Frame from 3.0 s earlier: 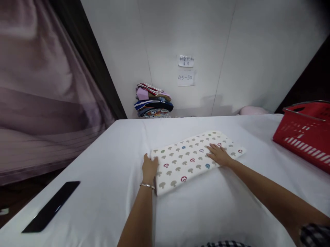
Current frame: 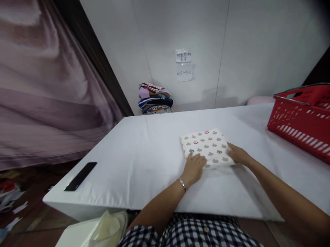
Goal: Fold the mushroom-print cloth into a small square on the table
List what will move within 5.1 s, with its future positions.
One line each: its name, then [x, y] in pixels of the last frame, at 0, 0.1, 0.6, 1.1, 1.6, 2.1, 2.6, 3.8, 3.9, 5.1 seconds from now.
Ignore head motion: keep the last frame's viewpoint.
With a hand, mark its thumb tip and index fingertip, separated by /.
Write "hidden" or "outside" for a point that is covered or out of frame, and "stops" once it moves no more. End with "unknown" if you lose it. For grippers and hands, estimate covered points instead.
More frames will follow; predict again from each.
white mushroom-print cloth: [207, 148] [204, 151] [196, 154] [189, 153] [186, 152] [186, 153] [187, 153] [189, 156] stops
left hand: [198, 167]/[205, 160] [184, 160]/[190, 155] [182, 156]/[175, 146] [177, 152]/[175, 145] [198, 163]/[196, 153] [208, 173]/[206, 166] [210, 170]/[206, 164] [171, 170]/[172, 161] [167, 169]/[168, 162] [168, 174]/[170, 165]

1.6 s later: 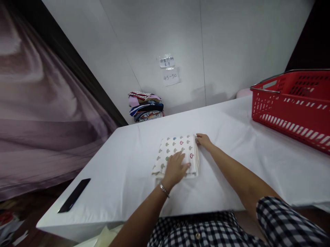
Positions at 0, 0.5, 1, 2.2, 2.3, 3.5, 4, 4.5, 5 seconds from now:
white mushroom-print cloth: [176, 154] [176, 156] [177, 156] [179, 159] [180, 158] [177, 160] [176, 158] [177, 158] [185, 156]
left hand: [187, 164]/[185, 155] [197, 172]/[195, 165] [199, 169]/[195, 163] [162, 175]/[162, 166] [159, 175]/[159, 167] [159, 180]/[160, 171] [159, 173]/[161, 172] [159, 167]/[158, 169] [176, 170]/[176, 170]
right hand: [197, 139]/[194, 135] [194, 137]/[190, 136] [195, 143]/[197, 147] [192, 151]/[198, 153] [193, 150]/[198, 152] [195, 180]/[190, 174] [194, 166]/[189, 165] [192, 177]/[184, 171] [202, 156]/[199, 151]

